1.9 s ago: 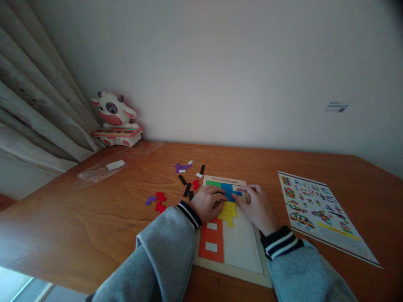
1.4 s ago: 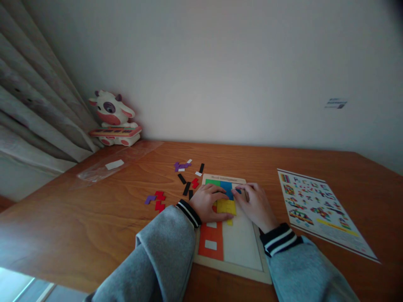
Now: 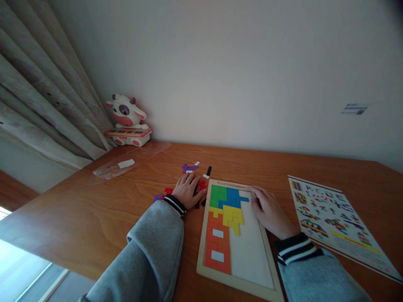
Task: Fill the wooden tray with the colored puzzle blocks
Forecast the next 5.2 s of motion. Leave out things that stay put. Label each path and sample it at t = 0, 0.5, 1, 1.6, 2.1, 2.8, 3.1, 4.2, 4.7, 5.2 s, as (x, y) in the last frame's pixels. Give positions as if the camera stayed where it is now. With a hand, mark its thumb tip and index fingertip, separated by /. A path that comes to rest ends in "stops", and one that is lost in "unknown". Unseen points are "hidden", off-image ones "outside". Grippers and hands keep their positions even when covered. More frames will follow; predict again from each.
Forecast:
black bar block: (209, 171) (209, 171) (205, 167) (191, 167) (193, 175) (196, 178) (196, 178) hidden hidden hidden
black bar block: (195, 191) (195, 191) (195, 191) (192, 195) (190, 215) stops
left hand: (205, 191)/(201, 178) (204, 180)/(202, 169) (207, 177)/(209, 170) (198, 178)/(195, 168) (207, 196)/(198, 177) (207, 210)/(203, 180) (205, 201)/(211, 188) (196, 192)/(203, 190) stops
right hand: (254, 198)/(247, 189) (253, 199)/(246, 191) (252, 198)/(245, 191) (252, 199)/(245, 192) (258, 199)/(251, 190) (264, 200)/(257, 191) (263, 199)/(254, 190) (253, 200)/(247, 194) (248, 205)/(244, 201) (247, 204)/(244, 203)

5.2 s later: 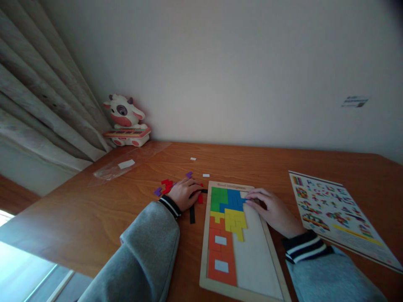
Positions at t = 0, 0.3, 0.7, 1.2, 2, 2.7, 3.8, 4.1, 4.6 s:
blue puzzle block: (242, 200) (240, 200) (244, 194) (246, 188) (240, 201) (240, 201) (242, 200) stops
purple puzzle block: (189, 174) (189, 174) (189, 174) (189, 174) (189, 174) (189, 174) (189, 174) (190, 174) (185, 181)
left hand: (200, 192)/(204, 190) (200, 191)/(204, 189) (199, 192)/(204, 189) (199, 192)/(204, 189) (200, 192)/(204, 190) (199, 192)/(203, 188) (200, 187)/(199, 185) (193, 182)/(195, 176) (189, 180)/(191, 179)
right hand: (248, 200)/(245, 200) (249, 199)/(244, 199) (252, 196)/(248, 196) (252, 194)/(249, 187) (252, 203)/(243, 201) (247, 208)/(239, 202) (249, 202)/(242, 198) (249, 202)/(242, 197) (259, 191)/(256, 187)

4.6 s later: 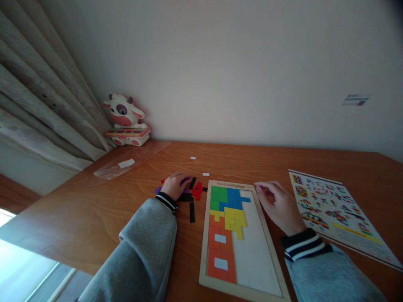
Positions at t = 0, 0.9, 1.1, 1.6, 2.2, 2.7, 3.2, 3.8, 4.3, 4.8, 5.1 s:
purple puzzle block: (184, 180) (227, 204) (234, 195) (242, 191) (243, 193) (242, 194) stops
purple puzzle block: hidden (186, 190) (186, 190) (186, 190) (186, 190) (186, 190) (186, 190) (186, 190) (212, 192) (238, 192) (250, 192)
left hand: (189, 179)/(191, 178) (227, 215)/(232, 207) (229, 214)/(232, 200) (227, 214)/(227, 206) (227, 213)/(228, 207) (227, 213)/(227, 206) (189, 183)/(185, 186) (186, 187)/(186, 190) (210, 192)/(214, 189) (226, 213)/(232, 208) (225, 213)/(230, 211)
right hand: (259, 190)/(256, 186) (232, 204)/(231, 202) (240, 194)/(238, 193) (246, 188)/(243, 188) (249, 195)/(246, 191) (248, 199)/(248, 197) (252, 192)/(250, 194) (254, 190)/(251, 191) (247, 194)/(244, 192) (243, 195)/(236, 192) (255, 189)/(253, 187)

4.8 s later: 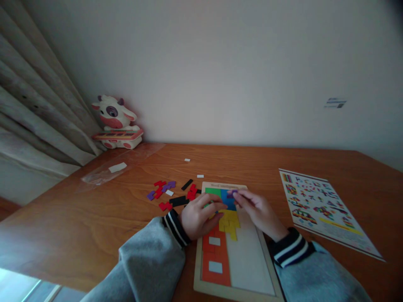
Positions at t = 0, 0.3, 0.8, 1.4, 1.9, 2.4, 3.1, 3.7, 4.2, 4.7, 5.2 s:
purple puzzle block: (232, 193) (243, 193) (240, 194) stops
purple puzzle block: (171, 184) (171, 184) (171, 184) (171, 184) (171, 185) (170, 185) (172, 186) (218, 203) (238, 197) (243, 204) (241, 201)
left hand: (221, 214)/(226, 209) (219, 215)/(225, 212) (219, 219)/(224, 215) (219, 217)/(223, 215) (187, 190)/(189, 187) (176, 188)/(179, 188) (179, 187)/(179, 186) (210, 207)/(219, 205) (217, 211)/(223, 206) (215, 214)/(220, 210) (216, 214)/(220, 210)
right hand: (236, 196)/(230, 194) (248, 190)/(247, 187) (243, 193)/(244, 191) (242, 198)/(242, 191) (243, 194)/(242, 193) (244, 193)/(243, 191) (244, 192)/(243, 191) (228, 206)/(225, 203) (240, 195)/(237, 194) (244, 199)/(243, 197) (244, 197)/(243, 196)

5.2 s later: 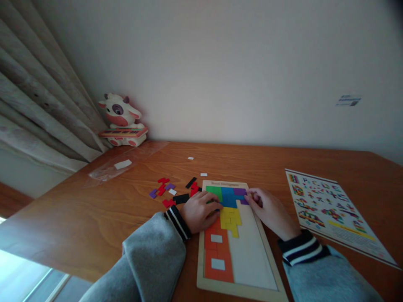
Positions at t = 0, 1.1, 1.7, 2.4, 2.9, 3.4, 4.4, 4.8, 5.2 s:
purple puzzle block: (170, 187) (172, 186) (188, 186) (222, 219) (241, 194) (240, 205) stops
left hand: (219, 212)/(223, 209) (175, 187)/(180, 183) (186, 183)/(195, 180) (221, 213)/(227, 215) (219, 212)/(223, 209) (219, 212)/(223, 211) (214, 209)/(220, 205) (164, 193)/(163, 195) (160, 191)/(162, 193)
right hand: (248, 197)/(247, 195) (247, 195)/(246, 195) (247, 193)/(247, 192) (225, 220)/(225, 216) (249, 198)/(245, 193) (242, 210)/(234, 200) (245, 199)/(241, 195) (245, 198)/(242, 195) (254, 190)/(252, 187)

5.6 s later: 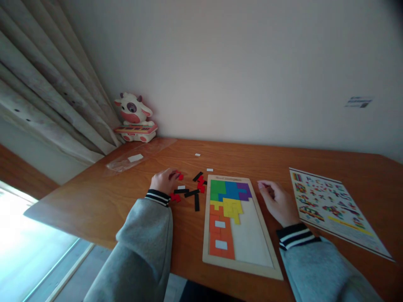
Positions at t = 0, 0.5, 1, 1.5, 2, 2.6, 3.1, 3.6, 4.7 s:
purple puzzle block: (172, 175) (188, 202) (242, 201) (268, 213) (258, 216) (252, 207) (247, 201) stops
left hand: (177, 175)/(177, 173) (196, 197)/(196, 194) (238, 204)/(235, 197) (208, 196)/(209, 192) (207, 195)/(208, 190) (209, 182)/(212, 181) (209, 182)/(213, 182) (210, 183)/(214, 182) (206, 179)/(207, 178)
right hand: (260, 185)/(259, 184) (259, 208)/(254, 203) (241, 204)/(238, 196) (270, 207)/(267, 198) (260, 212)/(257, 205) (254, 208)/(252, 201) (250, 201)/(247, 190) (249, 194)/(246, 190) (251, 188)/(249, 183)

